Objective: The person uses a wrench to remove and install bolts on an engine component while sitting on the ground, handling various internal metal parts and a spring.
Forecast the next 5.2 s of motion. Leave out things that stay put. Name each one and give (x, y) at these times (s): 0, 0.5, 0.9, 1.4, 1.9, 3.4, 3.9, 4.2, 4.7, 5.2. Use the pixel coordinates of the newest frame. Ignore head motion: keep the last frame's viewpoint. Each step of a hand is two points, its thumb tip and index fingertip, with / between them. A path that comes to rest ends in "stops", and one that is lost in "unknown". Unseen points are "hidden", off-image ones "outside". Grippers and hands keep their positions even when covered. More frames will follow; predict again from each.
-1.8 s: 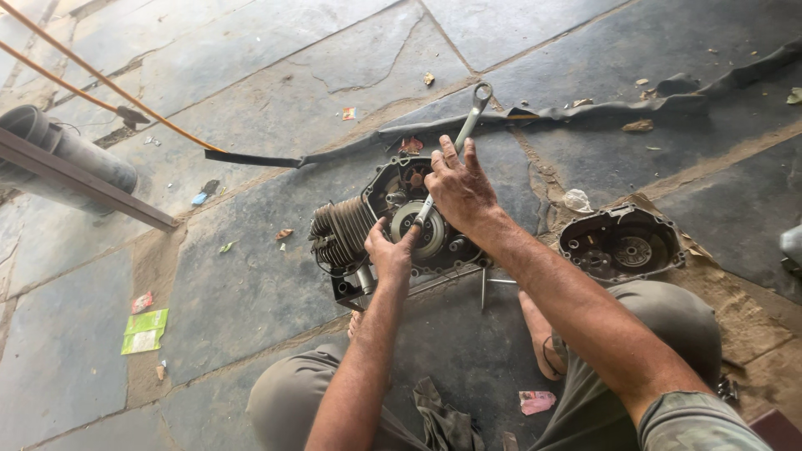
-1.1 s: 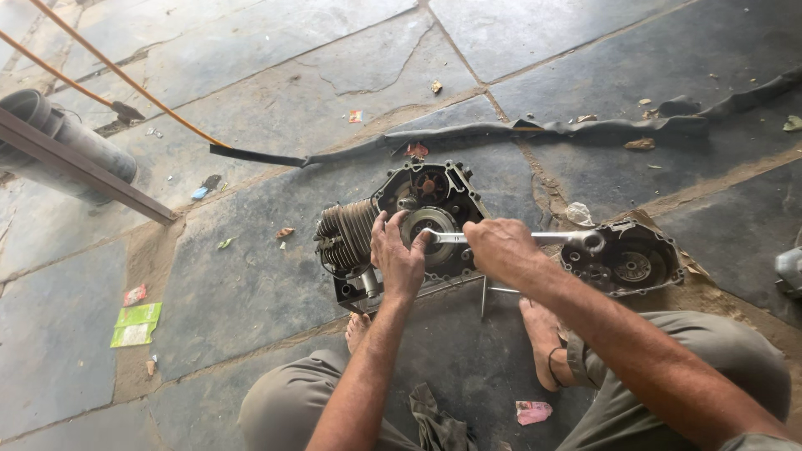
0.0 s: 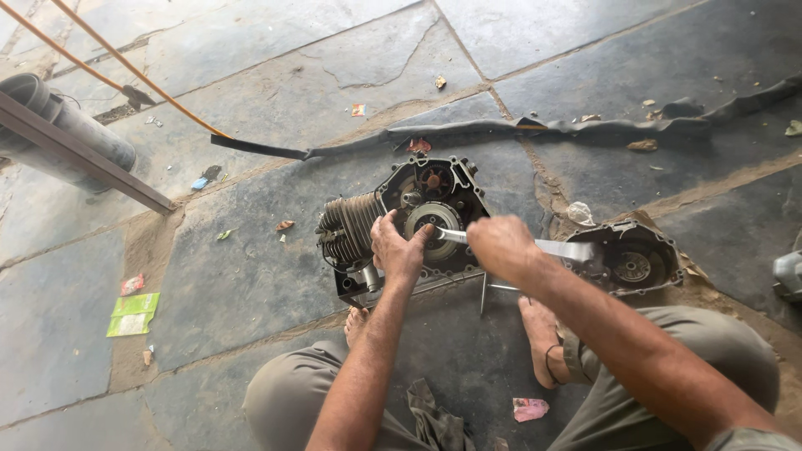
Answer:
silver ring wrench: (514, 244) (514, 210) (459, 155) (465, 155) (457, 155) (468, 170) (513, 234) (489, 182) (464, 161) (513, 236)
right hand: (487, 245)/(490, 243) (486, 222)/(484, 229) (443, 188)/(446, 188) (448, 188)/(448, 187) (442, 190)/(442, 186) (449, 192)/(452, 189) (487, 241)/(481, 238) (466, 205)/(466, 211) (446, 188)/(449, 185) (486, 241)/(481, 238)

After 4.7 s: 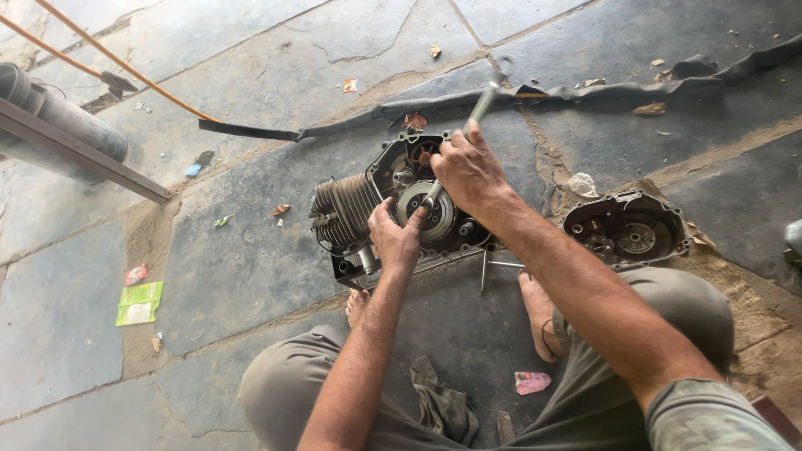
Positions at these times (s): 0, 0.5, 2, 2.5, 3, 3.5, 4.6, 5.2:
silver ring wrench: (462, 140) (514, 217) (513, 234) (482, 150) (436, 126) (422, 126) (510, 217) (460, 140)
right hand: (445, 169)/(447, 166) (486, 224)/(481, 221) (486, 239)/(486, 235) (456, 176)/(461, 178) (429, 156)/(428, 158) (428, 151)/(425, 148) (492, 223)/(484, 219) (451, 156)/(448, 150)

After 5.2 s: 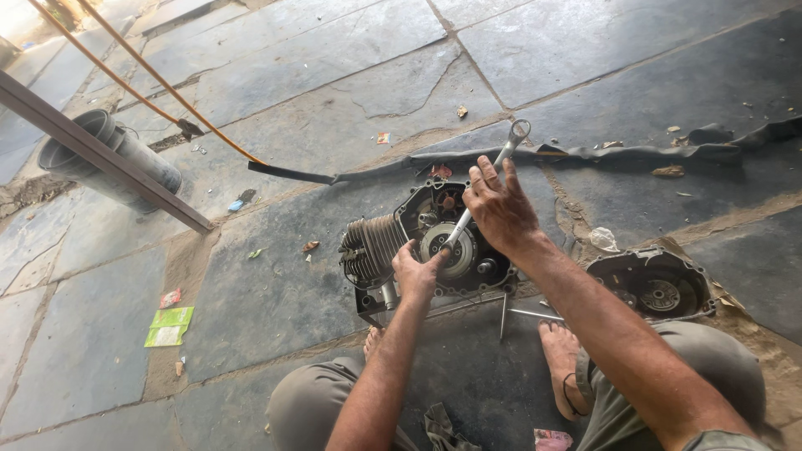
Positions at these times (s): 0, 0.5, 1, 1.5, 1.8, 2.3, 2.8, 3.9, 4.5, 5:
silver ring wrench: (484, 188) (476, 185) (530, 259) (533, 247) (492, 200) (467, 175) (494, 189) (521, 263) (512, 202) (529, 176)
left hand: (450, 250)/(411, 242) (446, 248)/(409, 240) (450, 249)/(411, 235) (451, 250)/(419, 229) (451, 249)/(416, 232) (449, 244)/(407, 235) (451, 246)/(406, 231) (442, 253)/(411, 234) (438, 318)/(416, 256) (411, 323)/(397, 277)
right hand: (474, 202)/(472, 197) (469, 198)/(468, 191) (505, 264)/(506, 264) (511, 256)/(504, 254) (474, 209)/(479, 217) (452, 199)/(456, 199) (479, 202)/(481, 204) (514, 270)/(508, 267) (519, 216)/(523, 208) (511, 183)/(512, 179)

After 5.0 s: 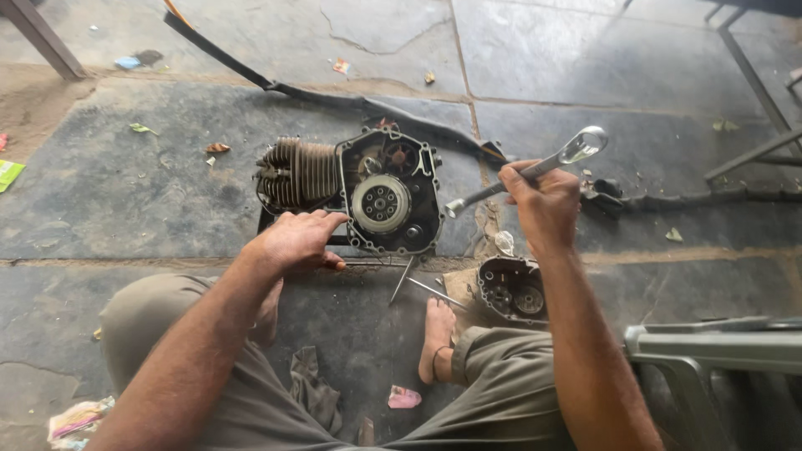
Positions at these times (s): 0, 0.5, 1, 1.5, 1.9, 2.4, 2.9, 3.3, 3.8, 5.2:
silver ring wrench: (524, 175) (514, 180) (516, 174) (447, 182) (344, 179) (534, 182) (554, 198) (546, 193) (565, 177) (500, 204)
left hand: (342, 268)/(343, 218) (329, 278)/(326, 241) (327, 282)/(322, 248) (287, 285)/(285, 247) (231, 307)/(228, 270) (325, 283)/(329, 247) (337, 279)/(344, 245) (341, 287)/(345, 246) (340, 288)/(344, 249) (349, 282)/(347, 249)
right hand: (506, 174)/(507, 171) (500, 170)/(500, 166) (505, 171)/(502, 168) (435, 188)/(431, 186) (351, 196)/(346, 195) (529, 175)/(524, 172) (560, 181)/(556, 177) (567, 155)/(544, 175) (584, 155)/(565, 159) (477, 206)/(478, 203)

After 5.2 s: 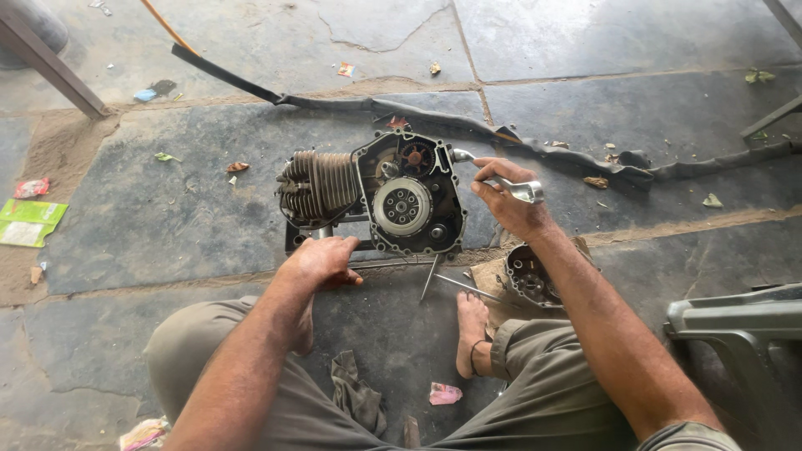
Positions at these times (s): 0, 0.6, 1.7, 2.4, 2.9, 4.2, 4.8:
silver ring wrench: (499, 179) (489, 178) (502, 195) (547, 121) (508, 148) (537, 164) (414, 227)
left hand: (359, 279)/(352, 247) (362, 283)/(353, 248) (364, 282)/(355, 247) (361, 282)/(355, 243) (360, 283)/(354, 244) (360, 283)/(356, 244) (388, 231)/(394, 216)
right hand: (476, 185)/(476, 181) (497, 242)/(487, 168) (503, 226)/(498, 223) (525, 163)/(521, 150) (522, 160)/(534, 138) (526, 165)/(495, 180) (424, 242)/(416, 241)

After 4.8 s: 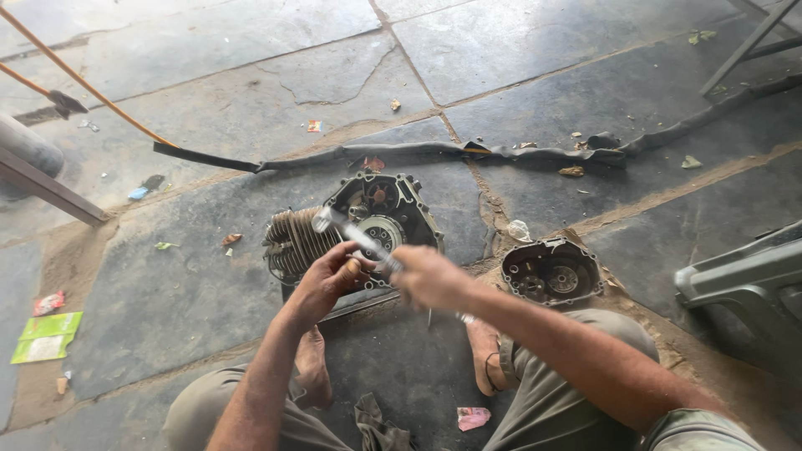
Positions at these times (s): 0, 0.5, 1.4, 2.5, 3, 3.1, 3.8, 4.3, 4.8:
silver ring wrench: (386, 258) (304, 255) (282, 262) (282, 266) (284, 269) (283, 269) (287, 270) (292, 271) (311, 266)
left hand: (362, 269)/(369, 251) (275, 224)/(301, 232) (265, 220)/(289, 234) (254, 230)/(281, 239) (254, 233)/(281, 241) (253, 232)/(280, 241) (259, 233)/(285, 242) (263, 233)/(288, 241) (293, 224)/(314, 236)
right hand: (397, 270)/(392, 271) (392, 178)/(400, 193) (415, 170)/(425, 184) (424, 178)/(421, 173) (422, 183)/(417, 180) (420, 176)/(419, 170) (419, 175)/(418, 172) (424, 185)/(416, 179) (421, 182)/(418, 178)

